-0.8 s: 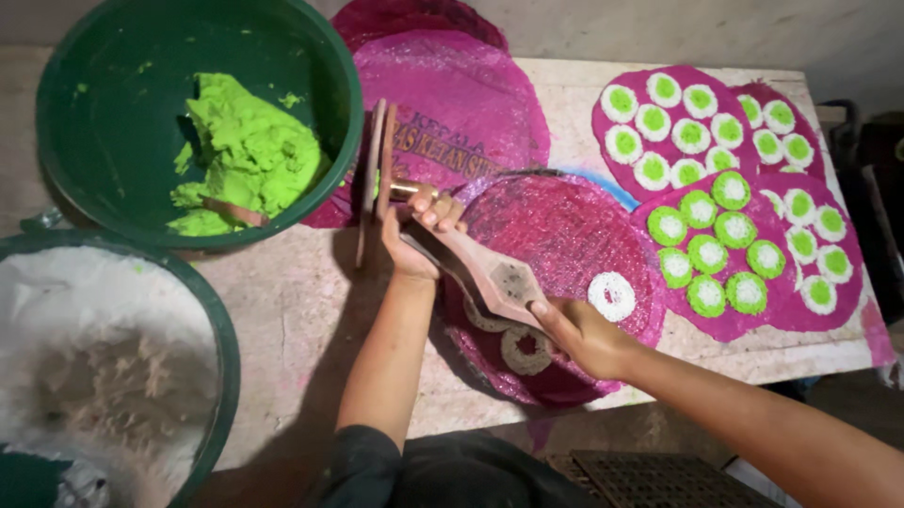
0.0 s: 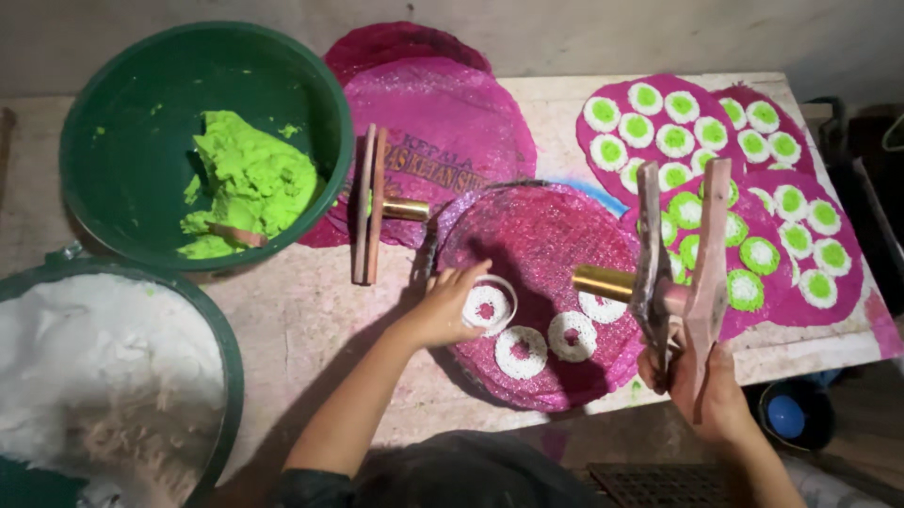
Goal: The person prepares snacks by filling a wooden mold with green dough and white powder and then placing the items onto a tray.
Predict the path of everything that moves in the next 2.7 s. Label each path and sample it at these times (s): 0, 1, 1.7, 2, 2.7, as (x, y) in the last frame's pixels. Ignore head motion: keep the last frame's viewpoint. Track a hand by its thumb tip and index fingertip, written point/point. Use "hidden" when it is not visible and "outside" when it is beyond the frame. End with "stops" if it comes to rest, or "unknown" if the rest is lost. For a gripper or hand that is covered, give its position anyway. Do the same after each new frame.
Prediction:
wooden dough press with brass cylinder: (678, 294) (507, 231) (499, 226) (500, 244) (718, 301)
small plastic ring mold: (489, 305) (484, 261) (484, 261) (484, 261) (512, 241)
left hand: (487, 334)/(487, 259) (398, 169)/(422, 180) (407, 168)/(424, 179) (410, 187)/(427, 195) (523, 268)/(486, 199)
right hand: (731, 341)/(650, 329) (536, 239)/(548, 274) (527, 240)/(537, 250) (532, 249)/(551, 287) (746, 350)/(676, 354)

